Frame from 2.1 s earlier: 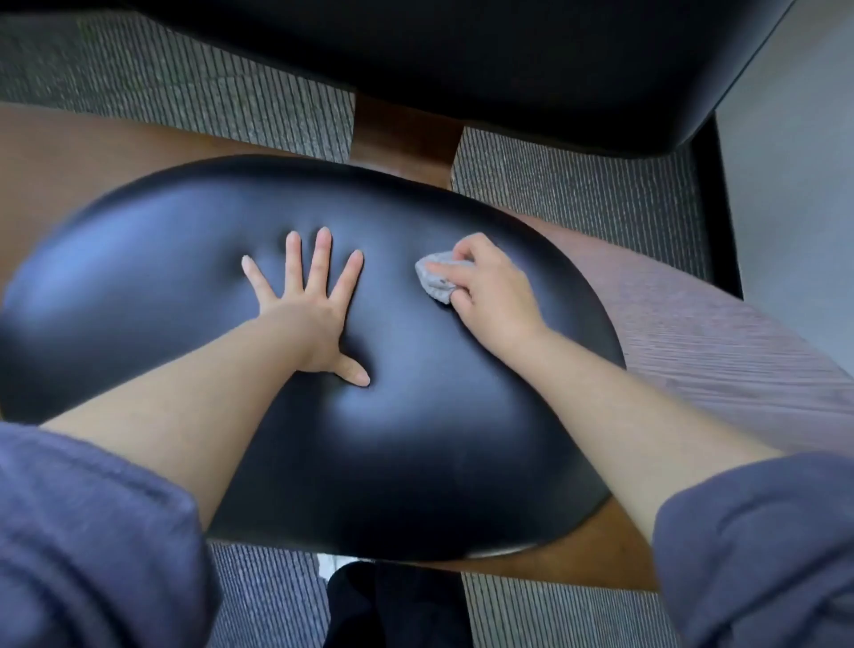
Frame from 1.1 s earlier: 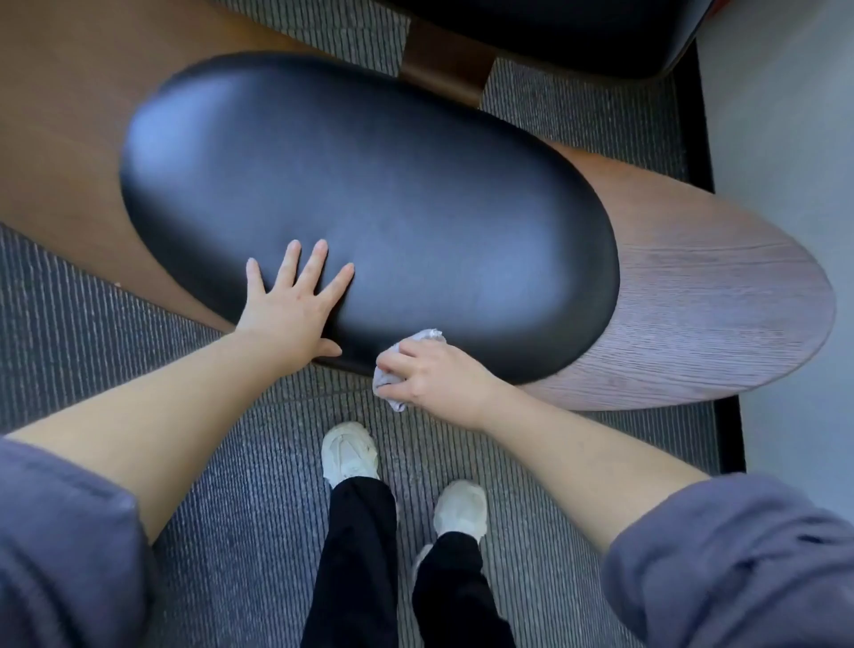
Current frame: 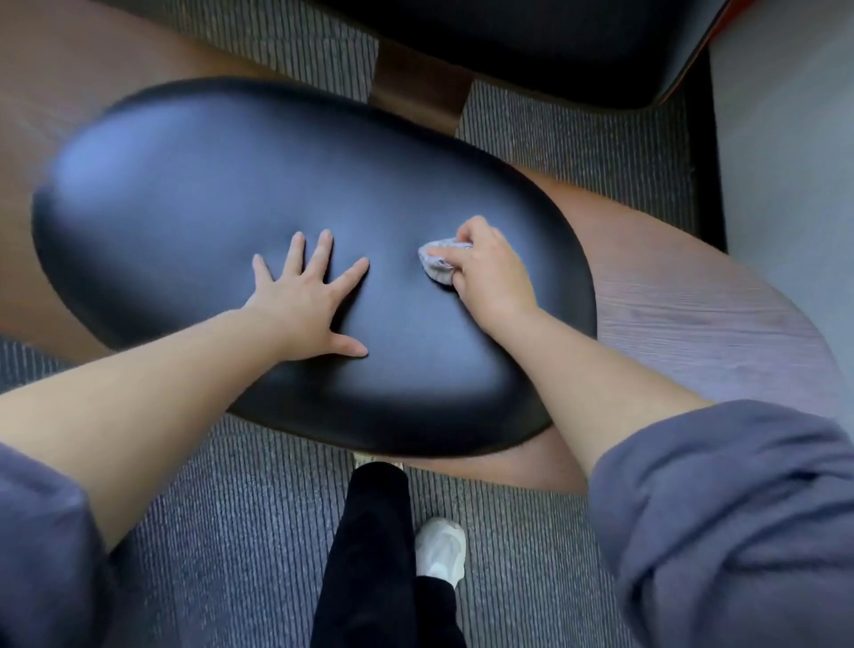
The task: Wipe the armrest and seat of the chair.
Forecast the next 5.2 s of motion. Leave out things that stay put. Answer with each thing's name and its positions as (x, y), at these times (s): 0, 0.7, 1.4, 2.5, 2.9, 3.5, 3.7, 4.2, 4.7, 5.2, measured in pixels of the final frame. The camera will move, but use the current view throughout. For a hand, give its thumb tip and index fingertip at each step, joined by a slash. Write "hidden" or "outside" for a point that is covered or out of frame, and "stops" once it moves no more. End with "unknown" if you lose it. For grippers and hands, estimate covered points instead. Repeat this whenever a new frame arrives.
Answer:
small dotted grey-white cloth: (442, 262) (496, 157) (557, 234) (383, 438) (480, 307) (486, 169) (488, 156) (511, 164) (593, 250) (579, 433)
left hand: (371, 345)/(364, 252) (416, 307)/(407, 195) (414, 313)/(390, 230) (356, 391)/(366, 321) (381, 374)/(382, 293) (439, 293)/(448, 196) (439, 297)/(446, 193) (437, 295)/(443, 194) (437, 300)/(425, 224) (412, 424)/(400, 357)
right hand: (449, 265)/(456, 255) (486, 154)/(489, 166) (584, 246)/(565, 243) (402, 474)/(377, 450) (500, 309)/(473, 289) (490, 167)/(507, 169) (499, 166)/(488, 151) (537, 170)/(514, 167) (609, 251)/(599, 245) (602, 453)/(575, 427)

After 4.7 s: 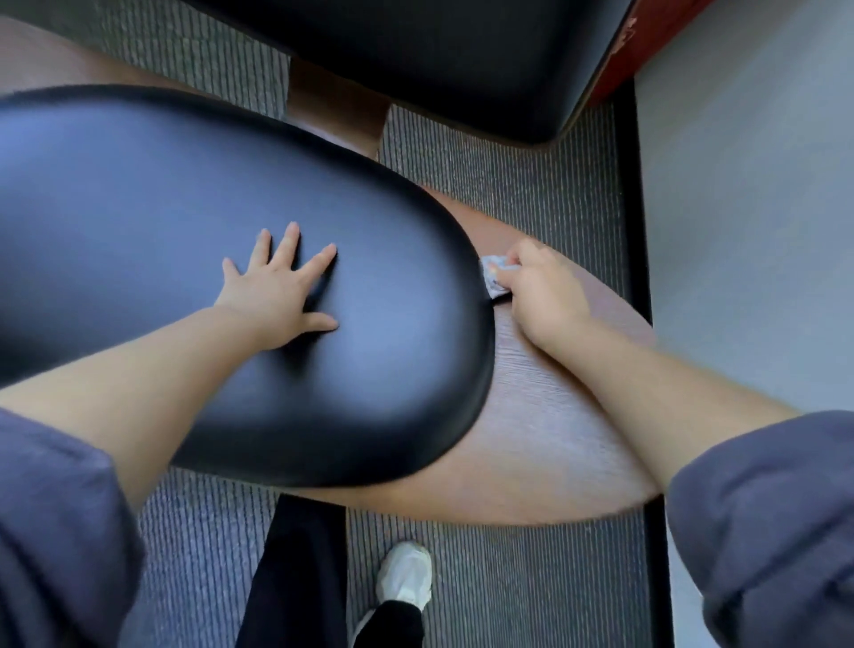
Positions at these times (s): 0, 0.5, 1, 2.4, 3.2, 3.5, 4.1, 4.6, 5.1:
small dotted grey-white cloth: (496, 277) (468, 459) (356, 512) (487, 444) (484, 244) (459, 211) (565, 315) (561, 339) (491, 255)
left hand: (340, 323)/(331, 245) (306, 451)/(296, 382) (249, 465)/(291, 389) (386, 421)/(380, 332) (473, 353)/(410, 262) (473, 356)/(409, 267) (465, 373)/(408, 308) (480, 387)/(406, 328) (482, 386)/(405, 328)
right hand: (509, 278)/(502, 272) (488, 479)/(467, 453) (374, 526)/(358, 494) (506, 448)/(473, 430) (501, 246)/(482, 242) (461, 218)/(457, 211) (583, 309)/(546, 306) (584, 329)/(553, 338) (506, 256)/(492, 251)

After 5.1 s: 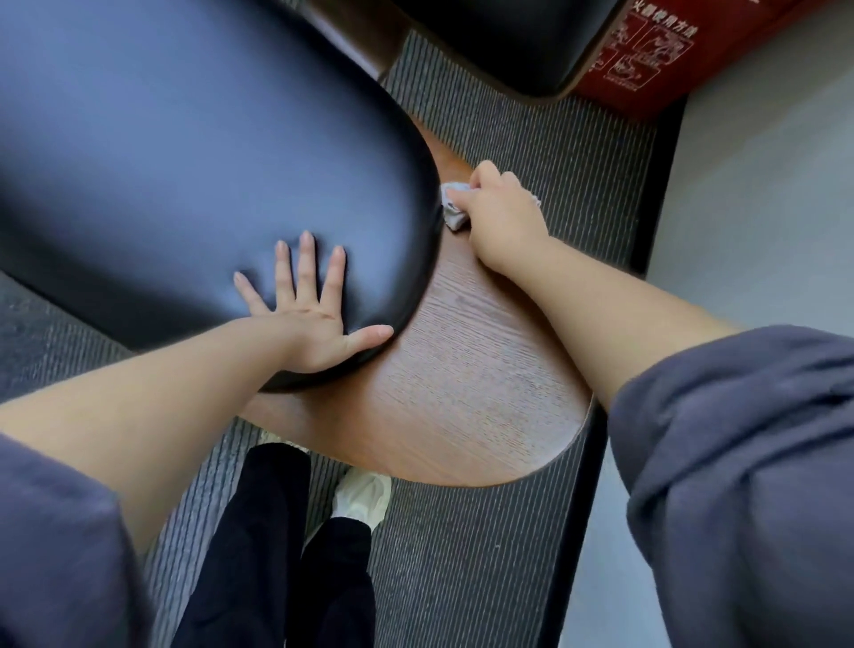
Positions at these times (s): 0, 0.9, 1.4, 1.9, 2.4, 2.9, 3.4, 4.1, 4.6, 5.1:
small dotted grey-white cloth: (455, 206) (404, 370) (279, 426) (334, 428) (396, 415) (435, 449) (475, 331) (473, 229) (454, 186) (461, 195)
left hand: (394, 329)/(338, 248) (372, 321)/(341, 248) (328, 339)/(324, 261) (326, 333)/(323, 258) (325, 334)/(323, 259) (329, 334)/(324, 260) (330, 335)/(324, 261) (319, 360)/(373, 227) stops
right hand: (469, 210)/(458, 204) (412, 379)/(404, 359) (290, 435)/(288, 407) (341, 442)/(335, 406) (412, 439)/(400, 405) (452, 484)/(439, 446) (494, 345)/(473, 322) (490, 230)/(462, 219) (475, 199)/(455, 192) (483, 203)/(461, 196)

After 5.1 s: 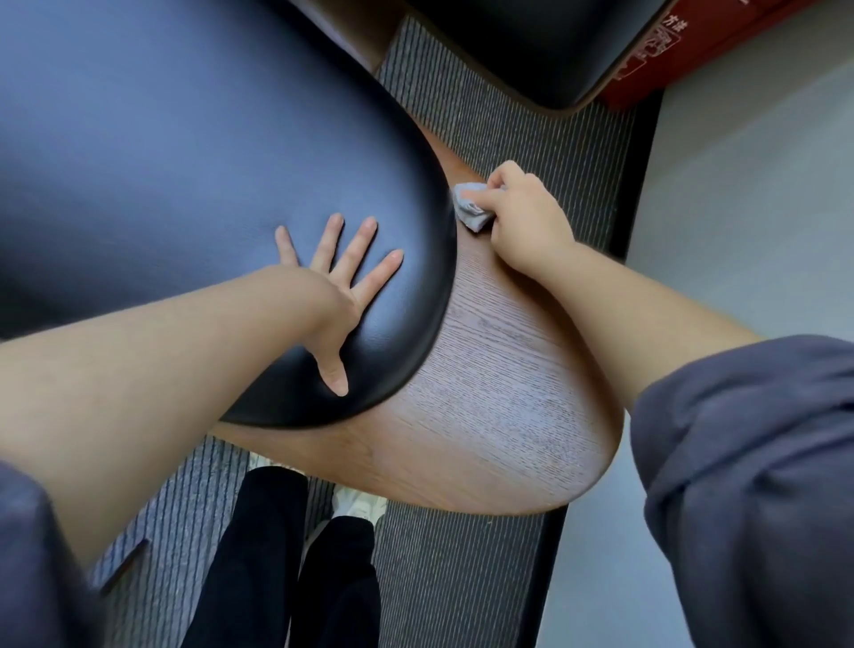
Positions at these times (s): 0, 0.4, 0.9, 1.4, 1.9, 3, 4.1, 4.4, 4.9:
small dotted grey-white cloth: (472, 206) (532, 301) (527, 456) (481, 533) (418, 485) (406, 373) (392, 381) (401, 362) (425, 349)
left hand: (341, 393)/(389, 246) (341, 390)/(385, 253) (346, 404)/(352, 323) (307, 491)/(333, 412) (325, 469)/(346, 404) (333, 443)/(340, 409) (339, 446)/(336, 406) (336, 447)/(333, 405) (331, 443)/(328, 404)
right hand: (496, 215)/(471, 206) (552, 303)/(522, 292) (540, 481)/(518, 458) (506, 555)/(472, 517) (433, 479)/(420, 467) (424, 367)/(415, 357) (400, 389)/(394, 371) (411, 374)/(407, 356) (420, 359)/(412, 338)

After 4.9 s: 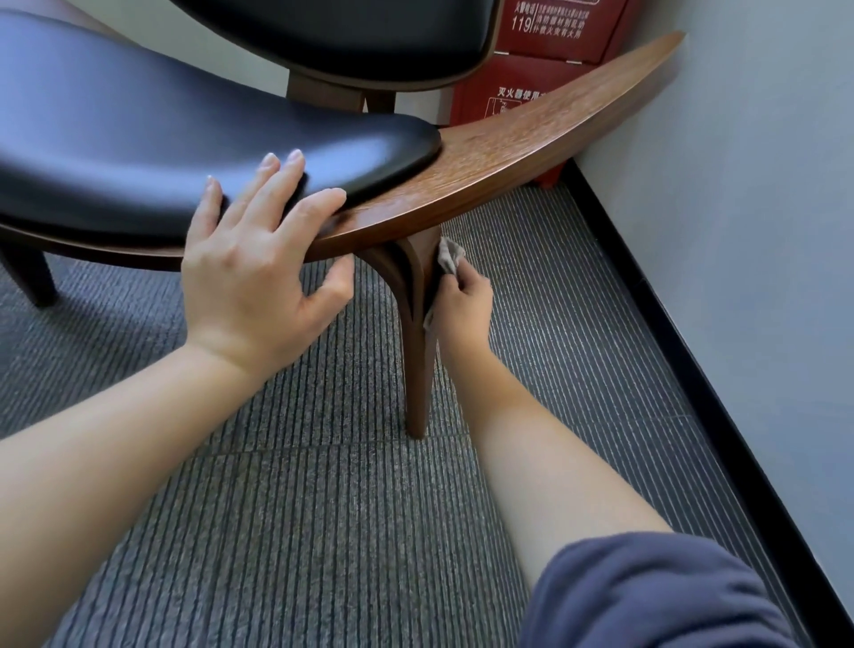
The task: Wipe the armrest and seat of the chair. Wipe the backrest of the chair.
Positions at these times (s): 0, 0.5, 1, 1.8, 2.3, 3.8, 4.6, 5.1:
small dotted grey-white cloth: (448, 263) (439, 285) (433, 387) (438, 305) (424, 430) outside outside outside
left hand: (338, 246)/(325, 190) (336, 244)/(322, 183) (334, 236)/(318, 190) (327, 227)/(322, 189) (325, 224)/(317, 189) unknown
right hand: (446, 271)/(431, 263) (445, 311)/(435, 302) (438, 385)/(435, 366) (446, 299)/(432, 278) (436, 422)/(427, 403) outside outside outside

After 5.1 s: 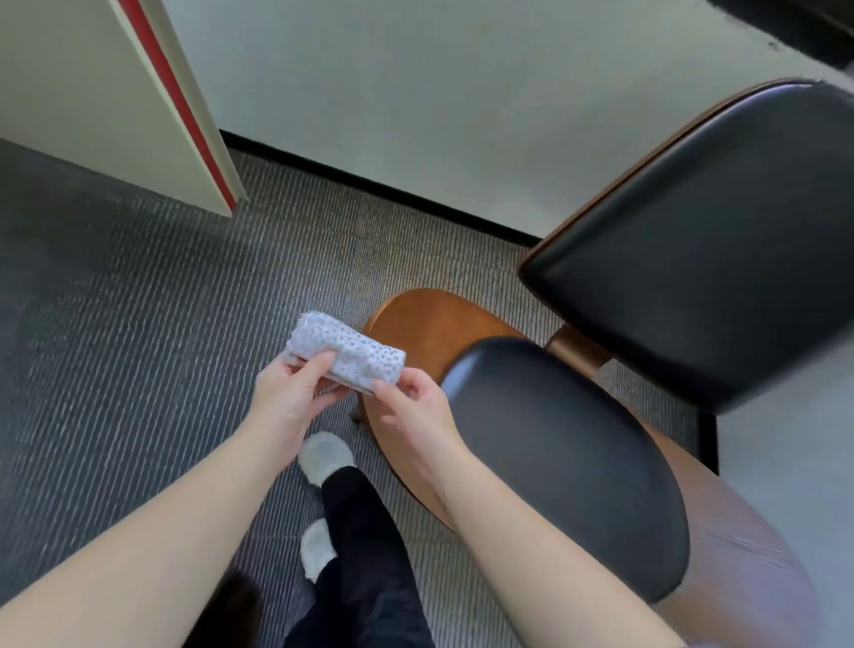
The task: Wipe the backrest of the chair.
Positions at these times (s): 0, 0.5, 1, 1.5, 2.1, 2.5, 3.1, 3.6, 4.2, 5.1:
small dotted grey-white cloth: (346, 354) (274, 304) (317, 351) (372, 381) (418, 396) (415, 412) (408, 399) (416, 383) (382, 399) (371, 400)
left hand: (330, 355)/(329, 341) (266, 291)/(267, 295) (317, 340)/(308, 347) (372, 374)/(370, 378) (404, 399)/(427, 388) (399, 416)/(423, 404) (398, 410)/(420, 387) (413, 392)/(430, 373) (382, 421)/(391, 394) (364, 428)/(384, 380)
right hand: (376, 382)/(381, 371) (365, 330)/(400, 319) (364, 334)/(403, 320) (363, 380)/(395, 359) (367, 397)/(399, 374) (372, 397)/(399, 375) stops

